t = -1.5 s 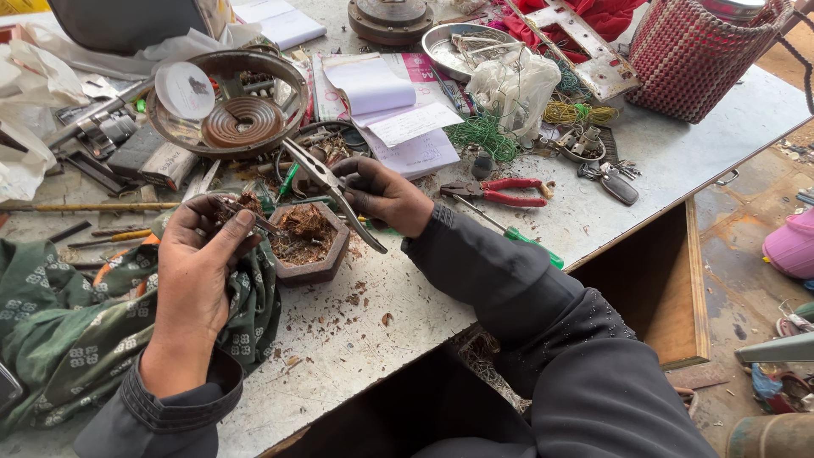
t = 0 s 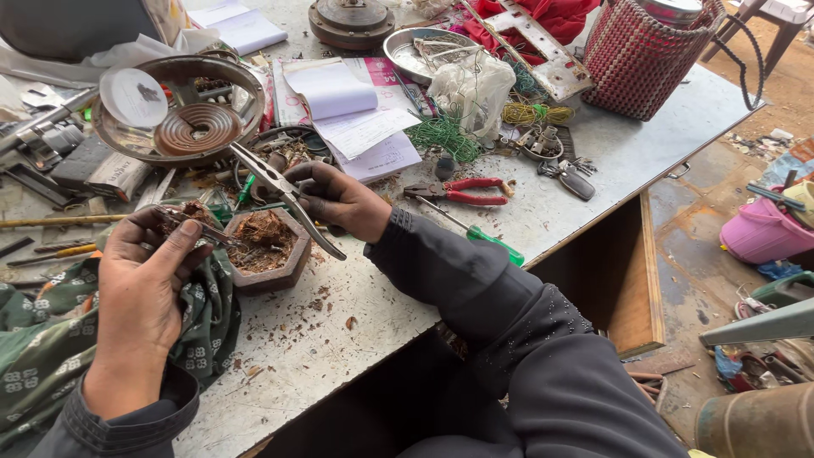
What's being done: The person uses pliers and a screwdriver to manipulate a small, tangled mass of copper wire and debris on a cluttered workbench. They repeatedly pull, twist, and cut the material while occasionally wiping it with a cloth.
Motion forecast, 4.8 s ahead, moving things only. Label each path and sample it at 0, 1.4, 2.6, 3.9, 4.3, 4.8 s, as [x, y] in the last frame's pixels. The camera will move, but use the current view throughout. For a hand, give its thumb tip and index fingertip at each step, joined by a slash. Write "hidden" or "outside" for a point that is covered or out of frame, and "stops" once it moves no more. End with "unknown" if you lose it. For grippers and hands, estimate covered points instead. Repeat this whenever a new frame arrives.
silver metal pliers: [279, 186] [274, 224] [266, 244] [242, 225] [252, 220] [254, 212]
metal part with tangled copper wire: [197, 221] [171, 218] [224, 234] [209, 233] [216, 224] [223, 216]
green patterned cloth: [64, 333] [64, 333] [64, 333] [64, 333] [64, 333] outside
left hand: [187, 225]/[172, 215] [173, 226]/[171, 212] [208, 243]/[204, 218] [263, 265]/[257, 258] [231, 265]/[215, 247] [106, 295]/[75, 284]
right hand: [303, 204]/[287, 180] [288, 246]/[266, 213] [301, 264]/[264, 221] [286, 258]/[251, 206] [292, 247]/[265, 200] [280, 240]/[265, 198]

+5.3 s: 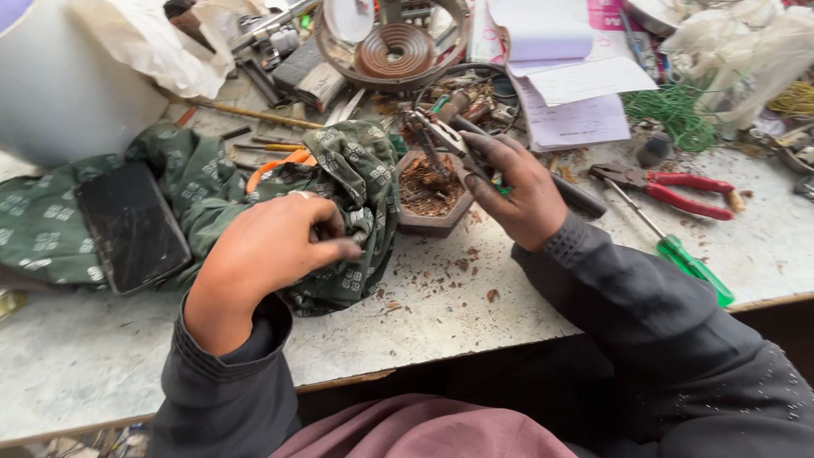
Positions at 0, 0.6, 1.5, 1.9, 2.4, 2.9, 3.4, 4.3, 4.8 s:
silver metal pliers: [453, 141] [415, 160] [429, 154] [428, 160] [413, 163] [429, 171] [442, 170] [491, 155] [518, 164]
metal part with tangled copper wire: [422, 135] [390, 139] [380, 152] [379, 152] [376, 153] [382, 156] [386, 158] [384, 148] [393, 152]
green patterned cloth: [235, 204] [238, 213] [282, 196] [283, 204] [285, 203] [285, 200] [283, 198] [272, 199] [275, 198]
left hand: [360, 250]/[335, 231] [363, 188]/[368, 176] [396, 193]/[378, 181] [404, 182]/[367, 168] [402, 181]/[383, 163] [396, 192]/[377, 169] [390, 189]/[376, 167] [387, 176]/[372, 167] [391, 179]/[377, 166]
right hand: [469, 180]/[471, 133] [446, 192]/[441, 139] [441, 198]/[435, 140] [437, 201]/[434, 144] [434, 208]/[425, 150] [455, 207]/[436, 158] [455, 207]/[437, 165] [497, 175]/[480, 136] [530, 164]/[519, 145]

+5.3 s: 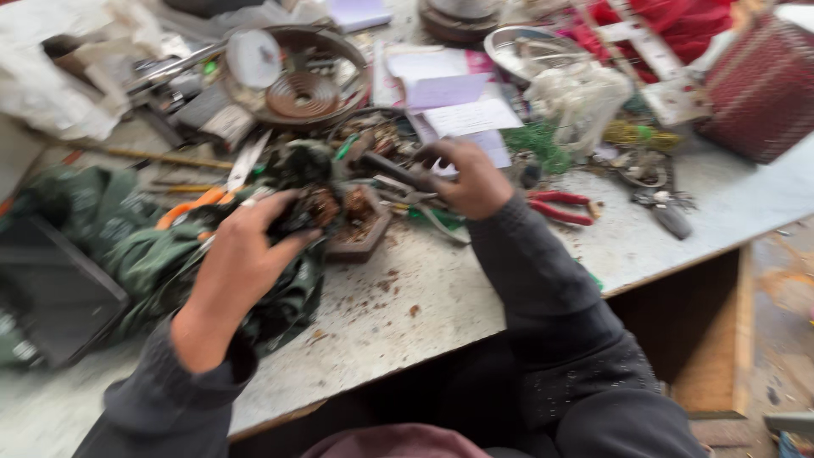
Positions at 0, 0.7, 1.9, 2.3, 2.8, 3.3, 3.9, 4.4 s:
metal part with tangled copper wire: [320, 207] [339, 229] [344, 240] [342, 233] [331, 228] [333, 207] [340, 202] [339, 201]
green patterned cloth: [165, 261] [132, 263] [142, 261] stops
left hand: [320, 232]/[304, 194] [309, 248]/[306, 169] [317, 250]/[319, 218] [310, 246]/[327, 213] [307, 241]/[319, 212] [312, 228]/[304, 204] [324, 234]/[311, 199] [320, 229]/[307, 201]
right hand: [417, 177]/[419, 159] [366, 232]/[340, 167] [363, 248]/[342, 219] [354, 242]/[350, 217] [353, 243]/[343, 216] [351, 230]/[354, 189] [351, 219]/[347, 192] [342, 229]/[342, 189]

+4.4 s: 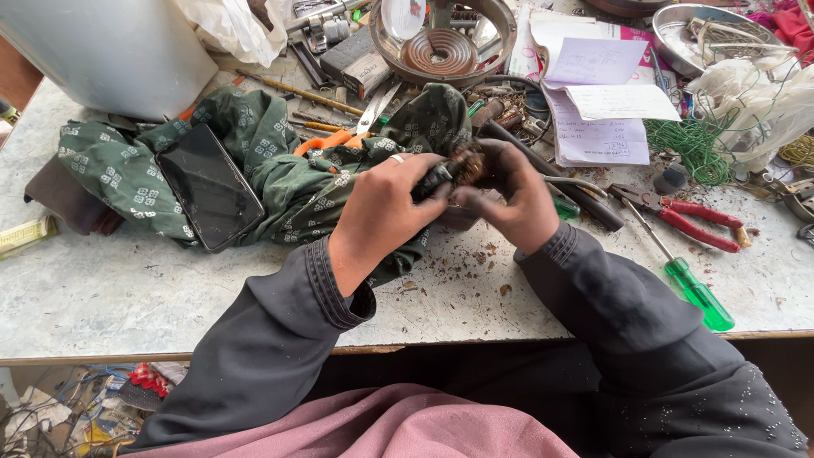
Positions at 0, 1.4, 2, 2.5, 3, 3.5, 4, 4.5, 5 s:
metal part with tangled copper wire: [467, 165] [474, 160] [500, 150] [495, 159] [496, 156] [484, 145] [467, 151] [470, 150] [454, 139]
left hand: [445, 189]/[439, 158] [455, 203]/[442, 140] [441, 181]/[421, 156] [425, 187]/[407, 182] [470, 206]/[461, 189] [461, 196]/[445, 146] [450, 174]/[431, 175] [455, 180]/[437, 170] [442, 164]/[426, 148]
right hand: [461, 194]/[469, 154] [489, 173]/[490, 148] [511, 160]/[512, 130] [506, 167]/[500, 134] [489, 166]/[493, 148] [480, 174]/[490, 150] [474, 166]/[482, 137] [464, 174]/[477, 130] [465, 149]/[470, 132]

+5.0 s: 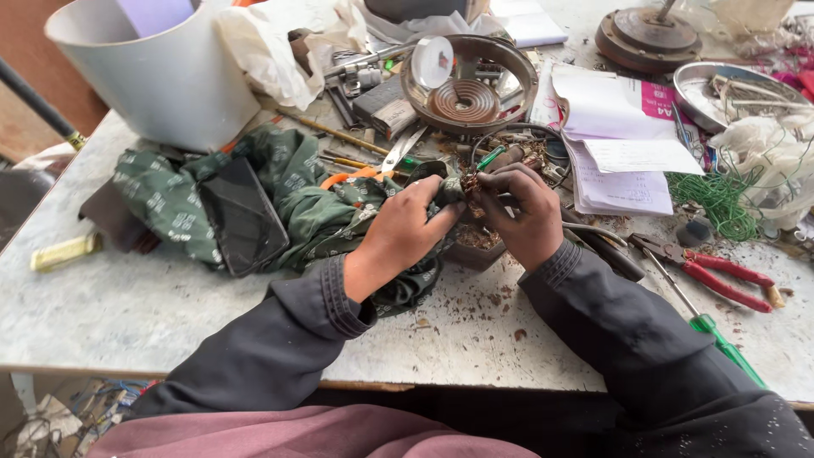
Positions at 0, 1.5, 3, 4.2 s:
metal part with tangled copper wire: [468, 183] [419, 146] stops
green patterned cloth: [305, 214] [314, 209] [280, 207] [280, 208]
left hand: [456, 206]/[442, 190] [425, 169]/[422, 158] [406, 169]/[388, 165] [411, 170]/[388, 165]
right hand: [479, 193]/[483, 178] [469, 241]/[461, 223] [484, 231]/[463, 192] [478, 228]/[471, 204]

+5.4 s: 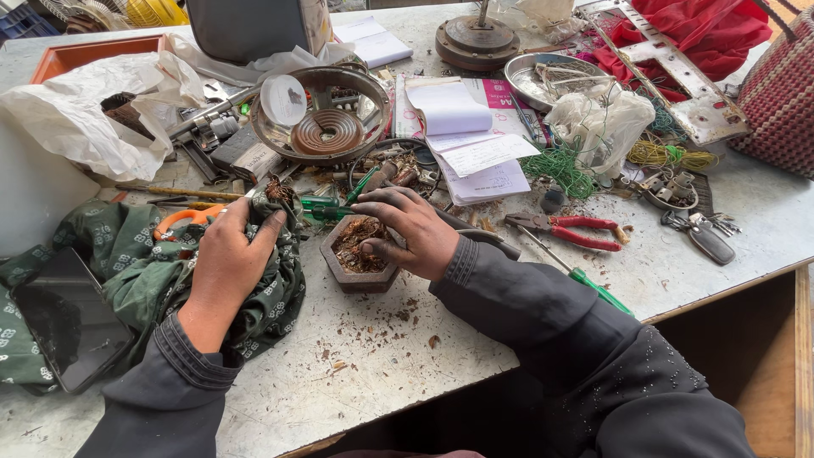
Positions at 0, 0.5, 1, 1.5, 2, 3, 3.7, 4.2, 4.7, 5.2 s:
silver metal pliers: [481, 234] [481, 234] [481, 234] [481, 234] [481, 234] [481, 234] [481, 234] [465, 238] [451, 242] [443, 198]
metal part with tangled copper wire: [277, 193] [276, 189] [269, 191] [274, 193] [277, 194] [278, 193] [279, 193] [282, 193] [286, 205] [298, 217]
green patterned cloth: [142, 274] [154, 275] [125, 288] [135, 281] [130, 285] [141, 281] [134, 282] [146, 278] [136, 285] [132, 287]
left hand: [282, 215]/[266, 217] [280, 213]/[267, 213] [274, 213]/[255, 210] [278, 216]/[262, 208] [280, 215]/[261, 211] [281, 218]/[257, 213] [281, 216]/[257, 214] [288, 222]/[262, 219] [294, 221]/[261, 185] [298, 238]/[297, 217]
right hand: [363, 248]/[353, 207] [362, 253]/[352, 210] [360, 250]/[349, 208] [361, 250]/[349, 209] [363, 249]/[352, 208] [361, 255]/[349, 213] [361, 252]/[350, 207] [405, 212]/[398, 196] [466, 240]/[449, 223] [465, 200]/[454, 187]

